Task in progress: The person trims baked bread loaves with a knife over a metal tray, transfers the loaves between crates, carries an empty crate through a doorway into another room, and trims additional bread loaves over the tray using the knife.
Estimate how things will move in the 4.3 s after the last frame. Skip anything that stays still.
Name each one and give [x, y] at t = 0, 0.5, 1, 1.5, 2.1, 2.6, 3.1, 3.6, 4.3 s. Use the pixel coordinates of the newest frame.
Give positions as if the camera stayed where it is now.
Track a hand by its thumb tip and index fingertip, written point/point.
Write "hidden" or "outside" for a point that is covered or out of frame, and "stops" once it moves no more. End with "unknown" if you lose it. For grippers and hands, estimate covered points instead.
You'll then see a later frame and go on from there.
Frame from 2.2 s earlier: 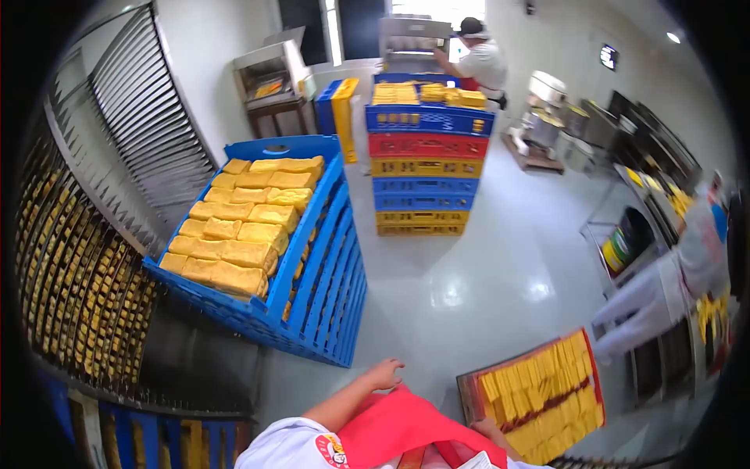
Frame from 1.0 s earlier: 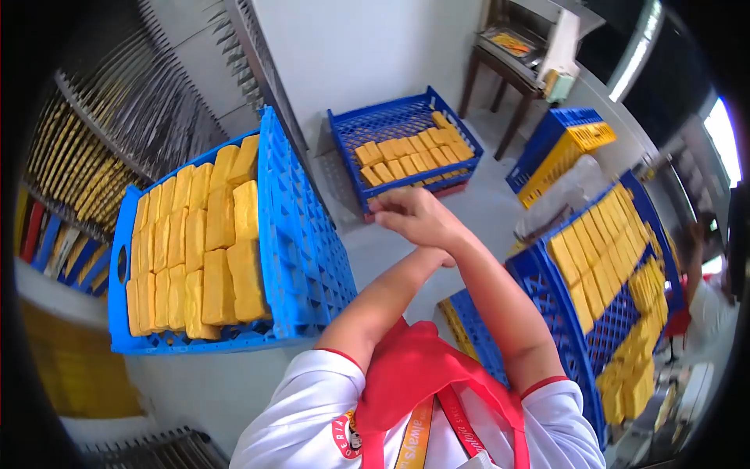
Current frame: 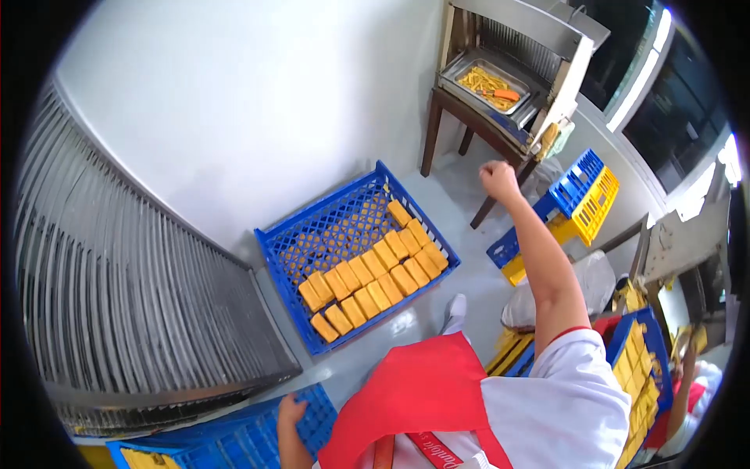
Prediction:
metal tray of bread trimmings: [487, 87] [487, 87] [489, 82] [487, 87] [479, 78] [277, 383] outside outside outside
orange-handled utility knife: [504, 94] [491, 92] [506, 85] [519, 120] [491, 163] [376, 314] outside outside outside
stack of light blue crates of loaves: [223, 443] [223, 443] [223, 443] [223, 443] [223, 443] outside outside [218, 463] outside
left hand: [306, 402]/[294, 394] [391, 384]/[378, 384] [399, 327]/[382, 327] [438, 211]/[425, 202] outside unknown
right hand: [482, 171]/[482, 168] [501, 96]/[500, 95] [506, 93]/[510, 91] [508, 107]/[507, 110] [503, 101]/[497, 104] [366, 323]/[329, 303] outside outside outside

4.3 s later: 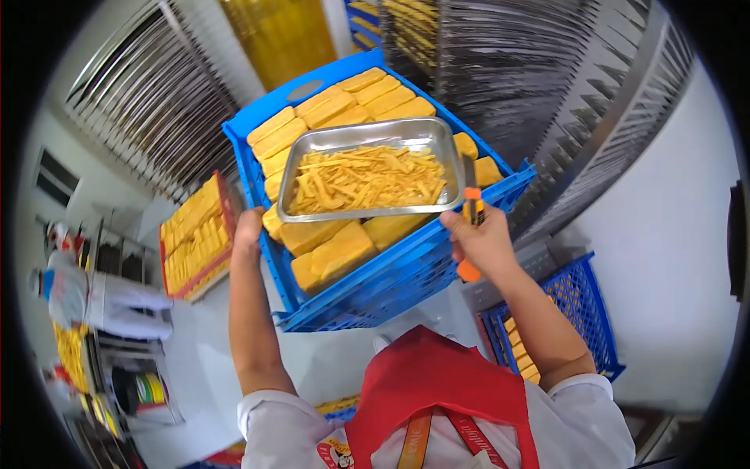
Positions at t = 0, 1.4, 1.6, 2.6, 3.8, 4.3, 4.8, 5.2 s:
metal tray of bread trimmings: [370, 171] [393, 207] [391, 213] [363, 216] stops
orange-handled utility knife: [472, 225] [439, 293] [455, 258] [419, 144] [462, 221] [439, 182] [426, 183] [408, 183]
stack of light blue crates of loaves: [373, 199] [348, 231] stops
pair of yellow bread loaves: [271, 125] [270, 321] [272, 302] [418, 164] [353, 121] [338, 148] [349, 151] [323, 154]
left hand: [263, 205]/[275, 208] [316, 274]/[234, 272] [288, 279]/[196, 264] [398, 248]/[343, 131] [348, 196]/[338, 152] [335, 215]/[359, 191] [336, 218]/[379, 210] [338, 214]/[244, 156]
right hand: [443, 215]/[453, 225] [454, 304]/[443, 288] [435, 279]/[416, 264] [408, 143]/[436, 157] [396, 153]/[417, 215] [423, 160]/[431, 205] [401, 184]/[431, 214] [397, 178]/[426, 208]

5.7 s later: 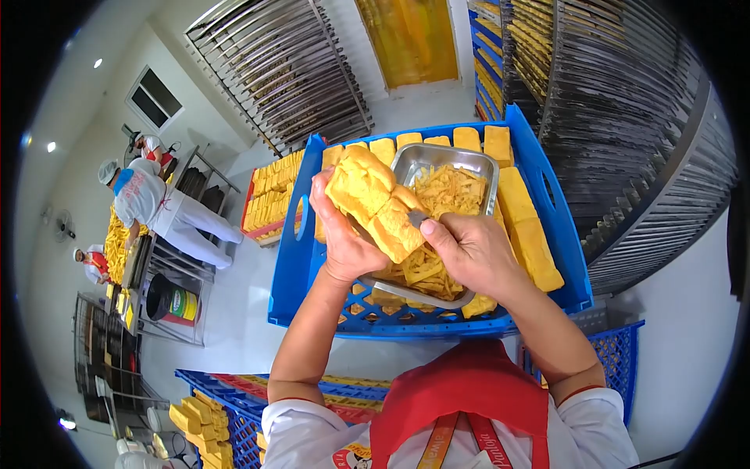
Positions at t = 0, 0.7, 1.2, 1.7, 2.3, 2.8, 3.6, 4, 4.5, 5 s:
metal tray of bread trimmings: [434, 225] [434, 225] [434, 225] [434, 225] [434, 225] [434, 225] [470, 226] [469, 224] [447, 232] [470, 229]
orange-handled utility knife: [438, 232] [469, 215] [476, 208] [457, 186] [469, 193] [476, 202] [526, 205] [515, 225] [504, 228] [452, 182]
pair of yellow bread loaves: [374, 204] [373, 202] [367, 199] [381, 212] [364, 193] [366, 199] [328, 299] [317, 292] stops
pair of yellow bread loaves: [326, 213] [326, 213] [326, 213] [326, 213] [326, 213] [326, 213] [326, 213] [331, 217] [334, 187] [404, 220]
left hand: [401, 227]/[320, 174] [403, 251]/[329, 159] [345, 164]/[388, 166] [363, 169]/[408, 176] [331, 158]/[379, 156] [328, 165]/[376, 157] [363, 292]/[315, 256] [364, 204]/[317, 196] [353, 207]/[286, 175] [417, 244]/[363, 175]
right hand: [424, 225]/[447, 249] [449, 216]/[474, 233] [434, 221]/[471, 216] [412, 212]/[441, 192] [430, 217]/[460, 199] [425, 248]/[460, 223] [521, 231]/[527, 209] [513, 246]/[529, 222] [481, 229]/[501, 236] [442, 182]/[471, 196]

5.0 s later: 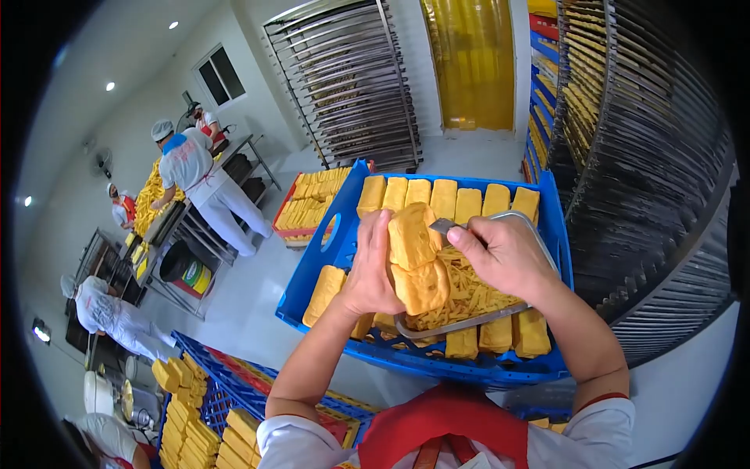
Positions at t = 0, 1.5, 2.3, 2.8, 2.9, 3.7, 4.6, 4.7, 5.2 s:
orange-handled utility knife: [462, 234] [465, 256] [492, 243] [484, 247] [486, 250] [494, 246] [497, 244] [498, 242] [510, 247]
pair of yellow bread loaves: [417, 258] [420, 233] [382, 225] [404, 254] [406, 255] [416, 256] [435, 255] [436, 255] [426, 230]
left hand: [423, 282]/[388, 212] [424, 246]/[370, 204] [365, 218]/[388, 192] [357, 235]/[411, 213] [354, 238]/[407, 218] [361, 238]/[408, 215] [414, 223]/[453, 224] [417, 222]/[455, 224] [410, 194]/[439, 199]
right hand: [451, 233]/[477, 250] [452, 253]/[464, 268] [467, 245]/[483, 254] [462, 246]/[479, 255] [464, 248]/[484, 253] [459, 253]/[484, 254] [459, 263]/[488, 252] [461, 254]/[491, 248] [466, 277]/[500, 260]

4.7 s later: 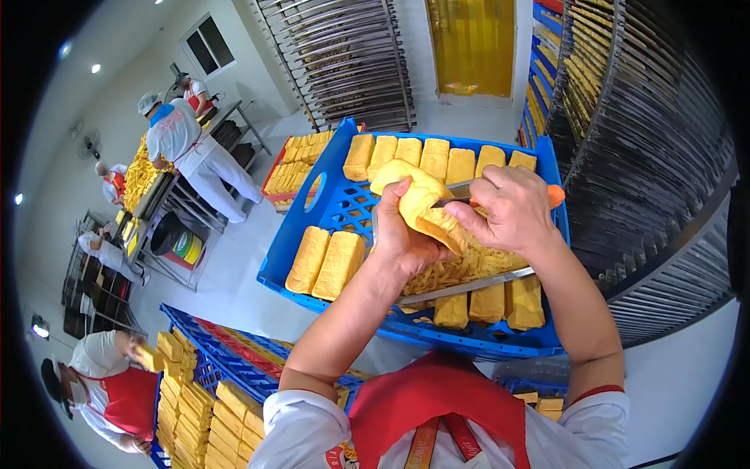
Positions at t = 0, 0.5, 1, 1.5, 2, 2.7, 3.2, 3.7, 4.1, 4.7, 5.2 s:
orange-handled utility knife: [492, 200] [505, 208] [498, 221] [504, 221] [504, 213] [498, 196] [508, 204] [488, 216] [498, 202] [493, 210] [504, 213]
pair of yellow bread loaves: [418, 204] [405, 172] [349, 202] [341, 201] stops
pair of yellow bread loaves: [359, 156] [359, 156] [359, 156] [357, 139] [356, 120] [515, 178] [504, 194] [443, 201] [409, 197] [424, 211] [434, 213]
left hand: [403, 176]/[446, 182] [397, 146]/[429, 154] [382, 206]/[341, 183] [395, 159]/[364, 136] [389, 159]/[353, 113] [414, 262]/[421, 157] [418, 246]/[414, 145] [419, 239]/[404, 138] [419, 207]/[391, 134] [413, 165]/[445, 182] [424, 171]/[451, 188]
right hand: [451, 212]/[484, 208] [456, 238]/[494, 222] [465, 239]/[498, 227] [463, 226]/[496, 227] [467, 221]/[491, 217] [472, 183]/[490, 203] [475, 208]/[488, 213] [450, 219]/[475, 225] [468, 210]/[486, 219] [452, 215]/[478, 210] [450, 244]/[484, 229]

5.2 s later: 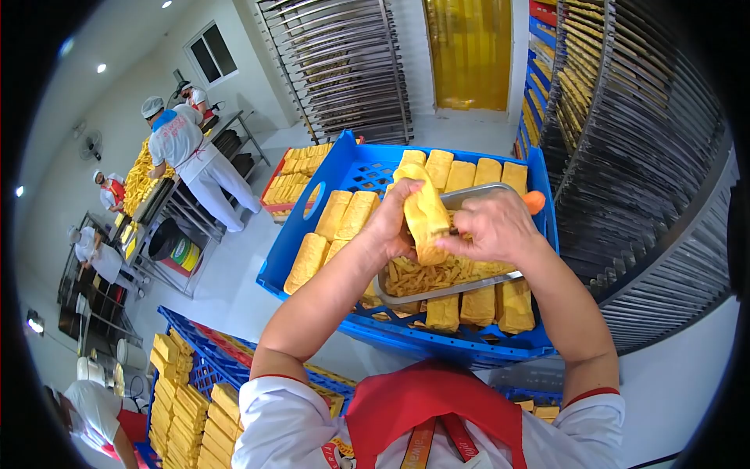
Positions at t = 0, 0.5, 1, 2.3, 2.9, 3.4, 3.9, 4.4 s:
orange-handled utility knife: [492, 217] [487, 216] [465, 213] [478, 230] [486, 228] [485, 234] [507, 213] [484, 213]
pair of yellow bread loaves: [423, 213] [389, 190] [396, 197] [361, 148] [349, 169] stops
pair of yellow bread loaves: [412, 158] [412, 158] [412, 158] [412, 158] [412, 161] [422, 167] [410, 125] [432, 242]
left hand: [417, 179]/[443, 196] [355, 159]/[398, 161] [349, 194]/[391, 168] [379, 156]/[349, 120] [439, 174]/[400, 155] [439, 184]/[407, 147] [415, 172]/[381, 86] [418, 294]/[404, 189]
right hand: [441, 246]/[473, 233] [442, 212]/[467, 216] [441, 198]/[439, 218] [451, 244]/[474, 236] [448, 246]/[483, 239] [445, 252]/[480, 242] [461, 206]/[484, 219] [455, 196]/[468, 219]

